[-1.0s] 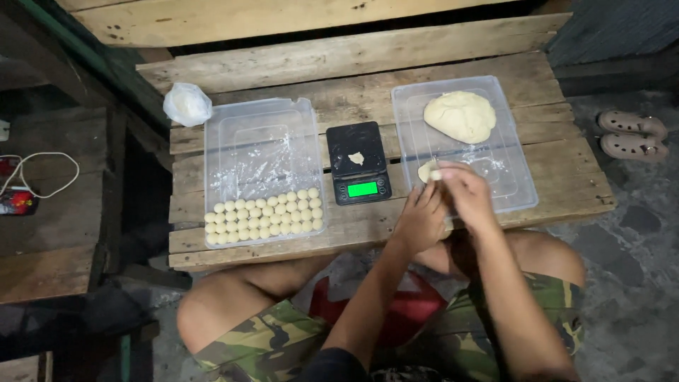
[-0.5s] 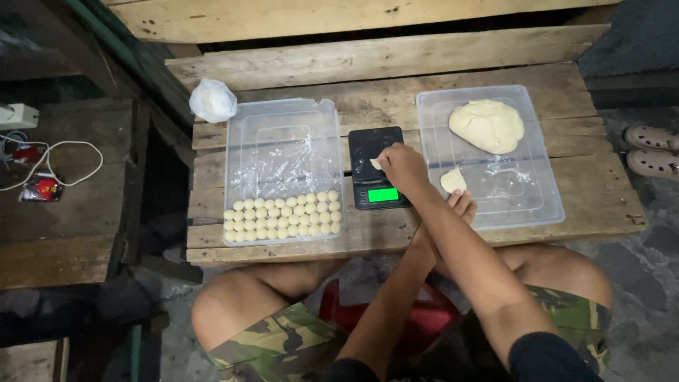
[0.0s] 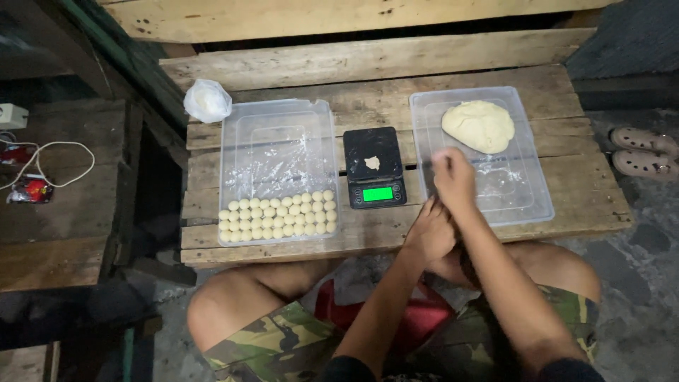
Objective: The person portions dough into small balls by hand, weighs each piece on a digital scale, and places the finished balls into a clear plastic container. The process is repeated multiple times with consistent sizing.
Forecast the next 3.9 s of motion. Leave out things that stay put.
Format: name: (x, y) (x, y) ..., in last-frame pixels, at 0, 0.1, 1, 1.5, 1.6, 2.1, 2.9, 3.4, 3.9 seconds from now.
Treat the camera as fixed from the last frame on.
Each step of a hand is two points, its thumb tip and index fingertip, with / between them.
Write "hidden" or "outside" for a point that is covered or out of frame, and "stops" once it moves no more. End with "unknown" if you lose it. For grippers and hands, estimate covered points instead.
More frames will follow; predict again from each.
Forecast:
left hand: (459, 230)/(463, 209) (455, 226)/(458, 202) (458, 229)/(456, 216) (458, 228)/(455, 218) (459, 229)/(455, 219) (460, 226)/(459, 205) (459, 233)/(458, 204) (453, 230)/(450, 218) (458, 225)/(450, 220)
right hand: (434, 156)/(435, 155) (465, 184)/(470, 175) (462, 198)/(475, 190) (466, 197)/(475, 189) (466, 193)/(474, 185) (369, 168)/(373, 156) (388, 152)/(385, 153) (431, 156)/(436, 151) (457, 198)/(461, 188)

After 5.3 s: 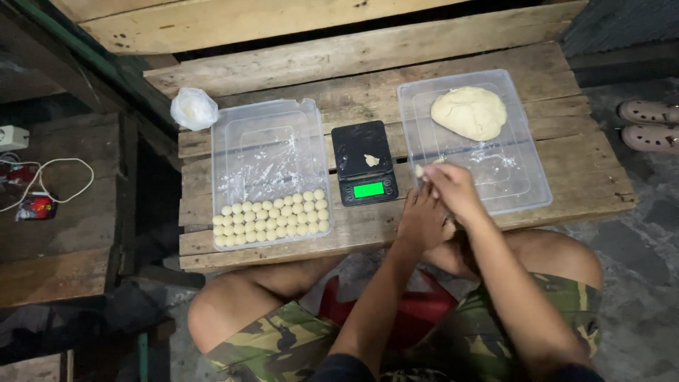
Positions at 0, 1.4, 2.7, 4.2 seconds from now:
left hand: (449, 222)/(446, 193) (446, 224)/(446, 196) (447, 238)/(445, 216) (364, 160)/(368, 148)
right hand: (430, 171)/(423, 168) (400, 141)/(406, 144) (380, 167)/(378, 157) (441, 168)/(435, 167)

